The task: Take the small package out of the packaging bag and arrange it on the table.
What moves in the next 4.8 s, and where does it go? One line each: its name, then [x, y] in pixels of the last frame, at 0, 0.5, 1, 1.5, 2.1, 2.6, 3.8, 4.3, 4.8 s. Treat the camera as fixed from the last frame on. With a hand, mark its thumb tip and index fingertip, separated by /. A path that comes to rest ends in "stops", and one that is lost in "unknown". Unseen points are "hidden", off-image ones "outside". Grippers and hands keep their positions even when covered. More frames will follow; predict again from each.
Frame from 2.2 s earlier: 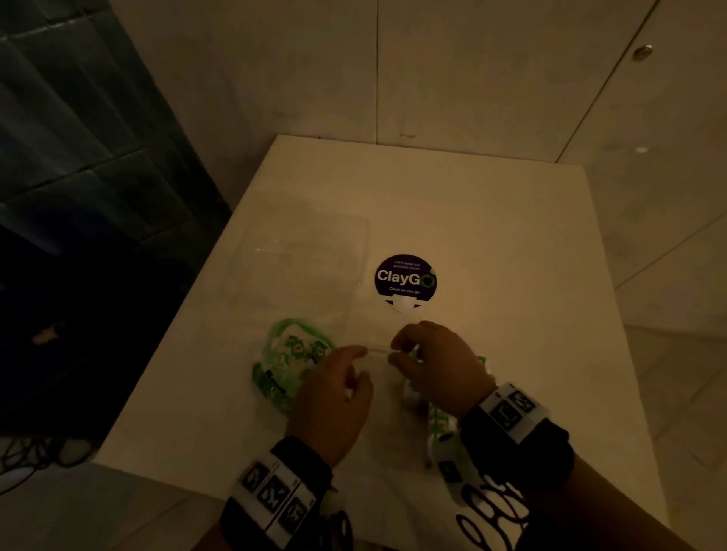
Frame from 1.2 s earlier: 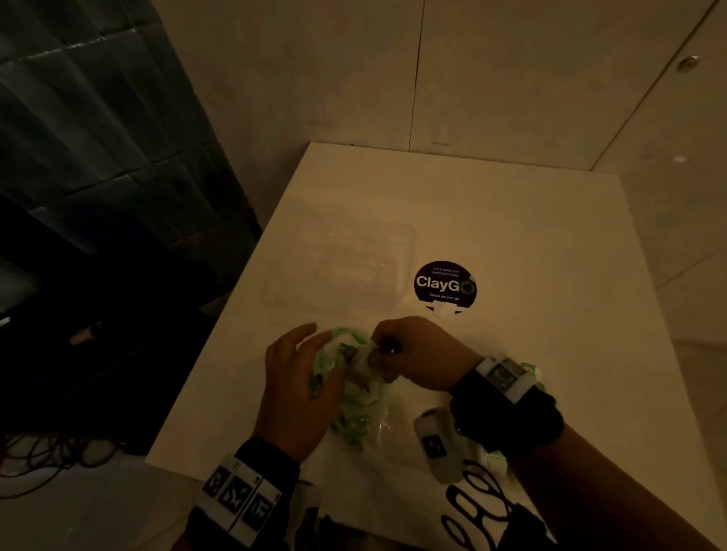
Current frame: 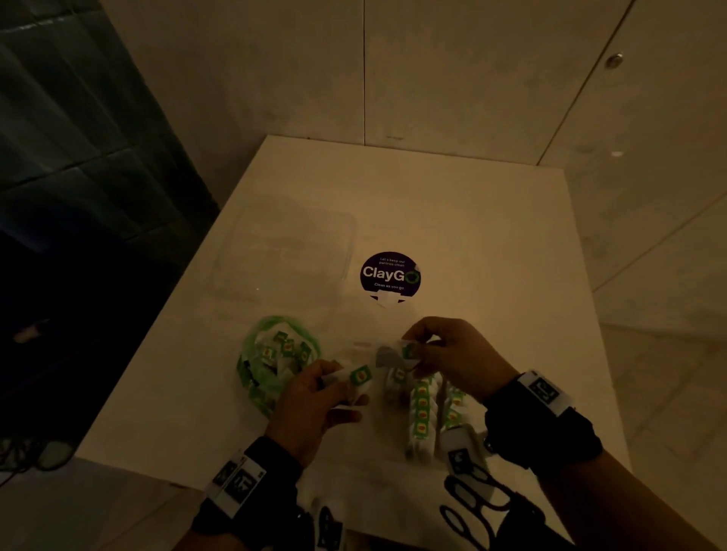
green plastic packaging bag: [276, 361] [276, 361] [276, 361] [276, 361] [276, 361] [276, 361] [263, 382] [261, 376] [280, 373]
small green-tagged tea bag: [354, 378] [354, 392] [355, 379] [341, 366] [361, 390] [381, 411] hidden hidden hidden
small green-tagged tea bag: hidden hidden [387, 396] [390, 368] [395, 395] hidden hidden hidden hidden
left hand: [351, 384]/[346, 378] [346, 392]/[350, 396] [366, 402]/[374, 402] [346, 384]/[355, 381] [364, 401]/[358, 401] [362, 413]/[371, 407] [239, 356]/[249, 331] [234, 356]/[243, 327] [263, 342]/[259, 317]
right hand: [407, 346]/[403, 347] [392, 401]/[387, 384] [382, 365]/[389, 372] [411, 374]/[415, 370] [399, 388]/[391, 366] [387, 402]/[380, 396] [251, 375]/[259, 366] [241, 360]/[247, 349] [296, 332]/[300, 325]

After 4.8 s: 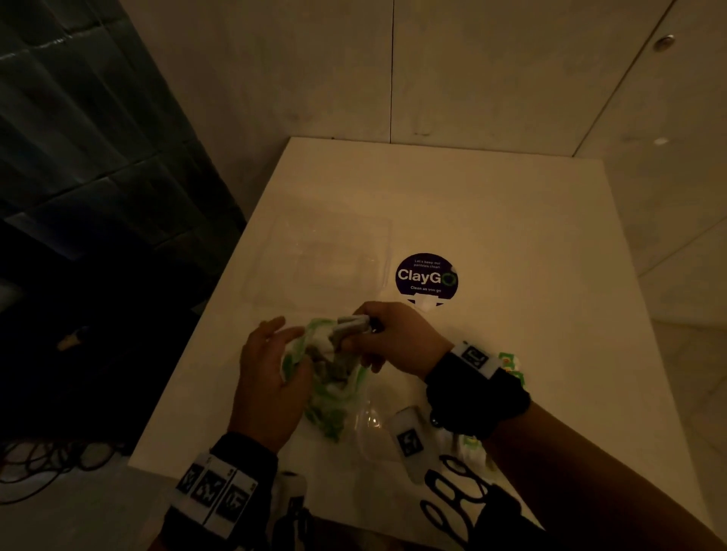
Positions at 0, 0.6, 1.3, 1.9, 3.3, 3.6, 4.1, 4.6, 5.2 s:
small green-tagged tea bag: hidden hidden [458, 410] [447, 458] [442, 441] [442, 441] [442, 441] [442, 441] hidden
small green-tagged tea bag: hidden hidden hidden hidden [432, 330] [416, 358] [422, 357] [422, 357] hidden
small green-tagged tea bag: hidden hidden hidden hidden hidden hidden hidden [419, 384] [416, 368]
small green-tagged tea bag: [346, 329] [397, 375] [398, 418] [371, 442] [388, 418] [395, 413] [406, 407] [398, 410] [404, 416]
left hand: [313, 354]/[308, 328] [392, 353]/[408, 334] [412, 402]/[420, 387] [369, 432]/[389, 402] [390, 408]/[398, 395] [404, 404]/[409, 400] [410, 404]/[415, 408] [410, 403]/[408, 413] [400, 423]/[410, 420]
right hand: [346, 343]/[349, 336] [416, 375]/[404, 353] [455, 384]/[445, 385] [438, 440]/[430, 435] [430, 318]/[433, 320] [424, 345]/[416, 345] [418, 329]/[411, 328] [428, 386]/[428, 379] [422, 360]/[422, 362]

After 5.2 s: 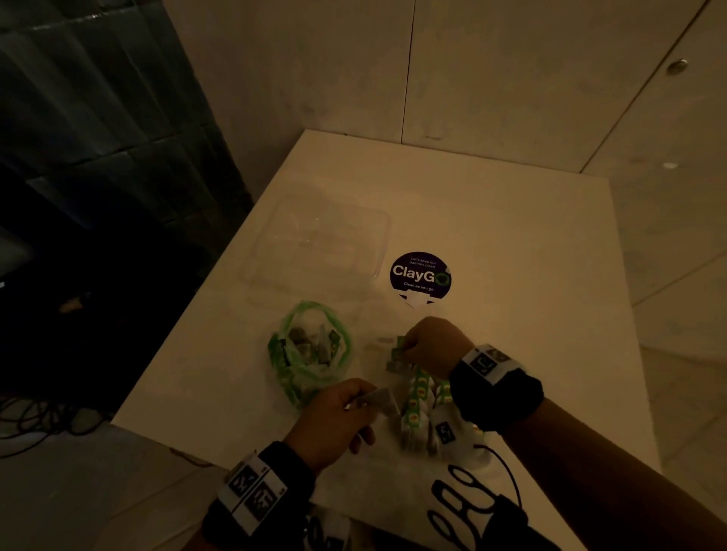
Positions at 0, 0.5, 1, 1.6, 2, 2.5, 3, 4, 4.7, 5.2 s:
green plastic packaging bag: [309, 351] [309, 351] [309, 351] [322, 349] [312, 363] [295, 370] [300, 367] [305, 336] stops
small green-tagged tea bag: [378, 401] [375, 402] [380, 381] [399, 367] hidden hidden hidden hidden hidden hidden
small green-tagged tea bag: hidden hidden hidden hidden hidden hidden hidden [379, 352] [405, 353] [394, 372]
bunch of white tea bags: hidden hidden hidden hidden hidden hidden [300, 339] [351, 380] [320, 384] [282, 376]
left hand: [374, 407]/[384, 405] [370, 409]/[377, 401] [393, 386]/[383, 371] [310, 343]/[316, 336] [293, 349]/[300, 333] [266, 343]/[276, 331] [278, 346]/[282, 323] [363, 359]/[380, 338] [339, 390]/[343, 359] [289, 371]/[298, 355]
right hand: [404, 351]/[405, 354] [414, 349]/[416, 351] [386, 386]/[383, 369] [406, 351]/[407, 349] [327, 344]/[322, 343] [294, 374]/[290, 359] [309, 331]/[310, 325] [377, 363]/[398, 344] [411, 347]/[405, 333] [396, 367]/[401, 358]

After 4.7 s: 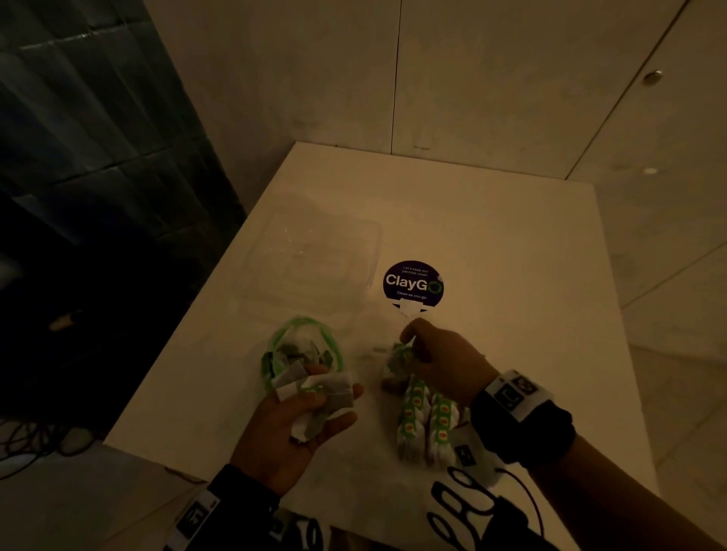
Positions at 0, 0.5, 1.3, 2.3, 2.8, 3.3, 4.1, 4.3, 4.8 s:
small green-tagged tea bag: [399, 364] [389, 382] hidden hidden hidden hidden hidden hidden hidden
bunch of white tea bags: [315, 398] [276, 391] [291, 385] [297, 406] [308, 405] [316, 388] [301, 389] stops
left hand: [333, 404]/[337, 372] [283, 386]/[292, 369] [295, 381]/[306, 357] [304, 397]/[319, 385] [309, 406]/[328, 374] [329, 370]/[343, 350] [306, 419]/[319, 365] [306, 414]/[314, 365] [310, 410]/[322, 358]
right hand: [405, 357]/[398, 343] [390, 377]/[395, 368] [376, 395]/[360, 374] [391, 381]/[391, 389] [403, 363]/[403, 368] [336, 446]/[325, 386] [409, 374]/[406, 364] [416, 367]/[404, 364] [401, 453]/[413, 381]

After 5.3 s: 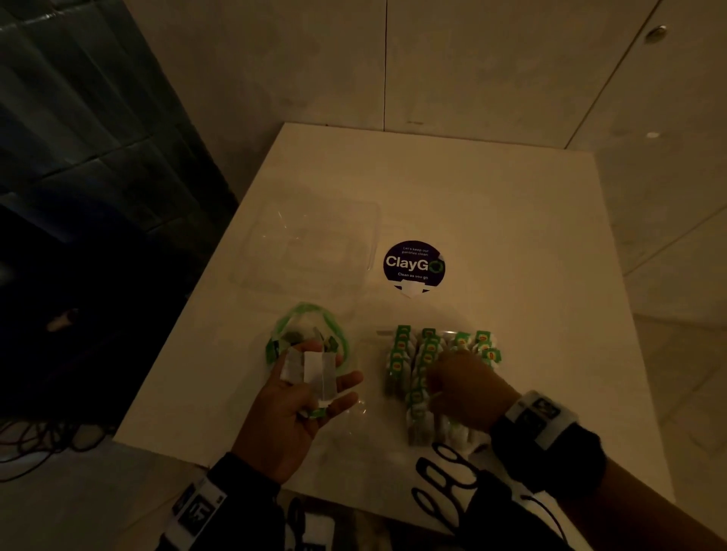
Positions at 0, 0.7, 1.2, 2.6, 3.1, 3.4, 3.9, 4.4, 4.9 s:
bunch of white tea bags: [310, 375] [305, 384] [337, 371] [334, 394] [322, 404] [315, 410] [322, 400] [318, 400] [326, 400]
small green-tagged tea bag: hidden hidden hidden hidden [380, 378] [384, 407] [386, 409] hidden hidden
left hand: [319, 395]/[329, 341] [312, 407]/[321, 350] [352, 361]/[359, 348] [329, 396]/[348, 384] [329, 395]/[335, 386] [324, 401]/[313, 405] [327, 404]/[330, 398] [320, 402]/[324, 395] [334, 401]/[334, 396]
right hand: [429, 397]/[431, 393] [390, 379]/[383, 353] [355, 393]/[349, 354] [397, 364]/[400, 360] [396, 373]/[393, 372] [390, 397]/[392, 396] [394, 393]/[396, 378] [387, 431]/[376, 421] [392, 426]/[377, 404]

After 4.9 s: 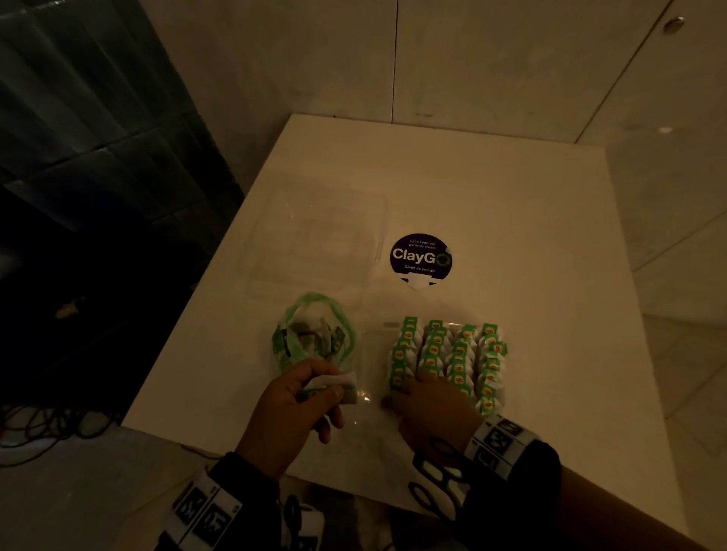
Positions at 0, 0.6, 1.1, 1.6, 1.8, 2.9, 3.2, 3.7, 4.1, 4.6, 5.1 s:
green plastic packaging bag: [314, 333] [314, 333] [314, 333] [314, 333] [314, 333] [249, 356] [256, 353] [284, 351] [295, 354] stops
bunch of white tea bags: [334, 387] [366, 373] [396, 396] [396, 405] [396, 406] hidden hidden hidden hidden hidden hidden
small green-tagged tea bag: hidden hidden hidden hidden hidden hidden [304, 336] [359, 291] [383, 322] [375, 341] [376, 324]
left hand: [342, 389]/[342, 384] [382, 382]/[367, 372] [368, 393]/[372, 377] [383, 400]/[383, 383] [386, 401]/[383, 382] [270, 356]/[283, 317] [274, 357]/[285, 321] [288, 358]/[299, 319] stops
right hand: [398, 416]/[383, 394] [377, 374]/[367, 351] [407, 389]/[409, 392] [407, 383]/[410, 390] [408, 382]/[407, 383] [293, 346]/[301, 345] [307, 328]/[301, 331] [367, 283]/[356, 287] [400, 320]/[390, 327] [380, 330]/[379, 334] [376, 315]/[377, 311]

